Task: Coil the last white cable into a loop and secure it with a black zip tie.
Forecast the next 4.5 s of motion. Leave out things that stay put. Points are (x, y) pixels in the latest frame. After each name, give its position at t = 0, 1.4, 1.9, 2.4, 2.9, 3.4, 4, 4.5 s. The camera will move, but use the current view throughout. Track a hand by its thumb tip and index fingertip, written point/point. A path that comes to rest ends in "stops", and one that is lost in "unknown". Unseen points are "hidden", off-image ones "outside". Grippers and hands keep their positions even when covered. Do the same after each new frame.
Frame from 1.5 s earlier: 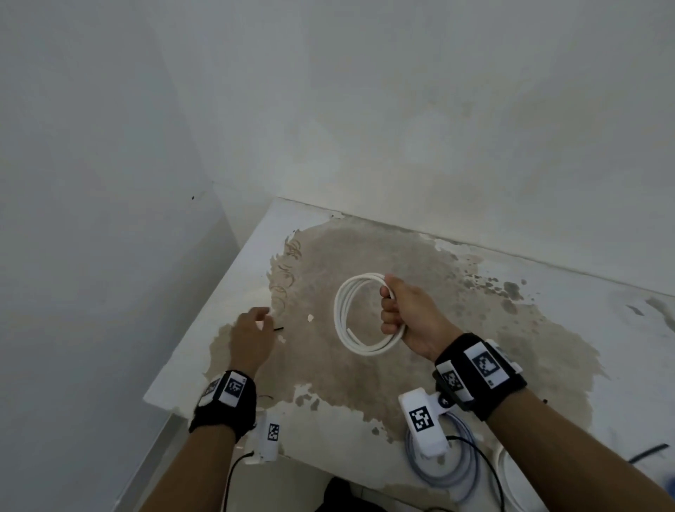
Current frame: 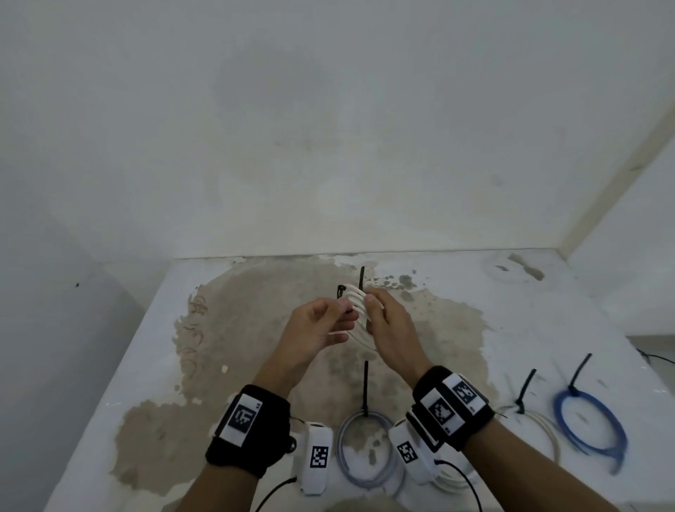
coiled white cable: (359, 317) (393, 309) (391, 310) (395, 325) (396, 340) (403, 341) (405, 356) (315, 408)
black zip tie: (352, 285) (380, 279) (383, 285) (393, 294) (400, 307) (409, 292) (418, 300) (314, 352)
left hand: (341, 299)/(353, 309) (374, 278)/(383, 290) (377, 284)/(384, 298) (396, 287)/(393, 287) (396, 289)/(398, 289) (413, 268)/(412, 267) (417, 294)/(414, 275) (295, 380)/(298, 388)
right hand: (369, 294)/(357, 300) (402, 282)/(391, 273) (404, 286)/(391, 275) (408, 292)/(395, 280) (407, 292)/(395, 283) (415, 289)/(405, 287) (426, 304)/(413, 300) (423, 329)/(411, 318)

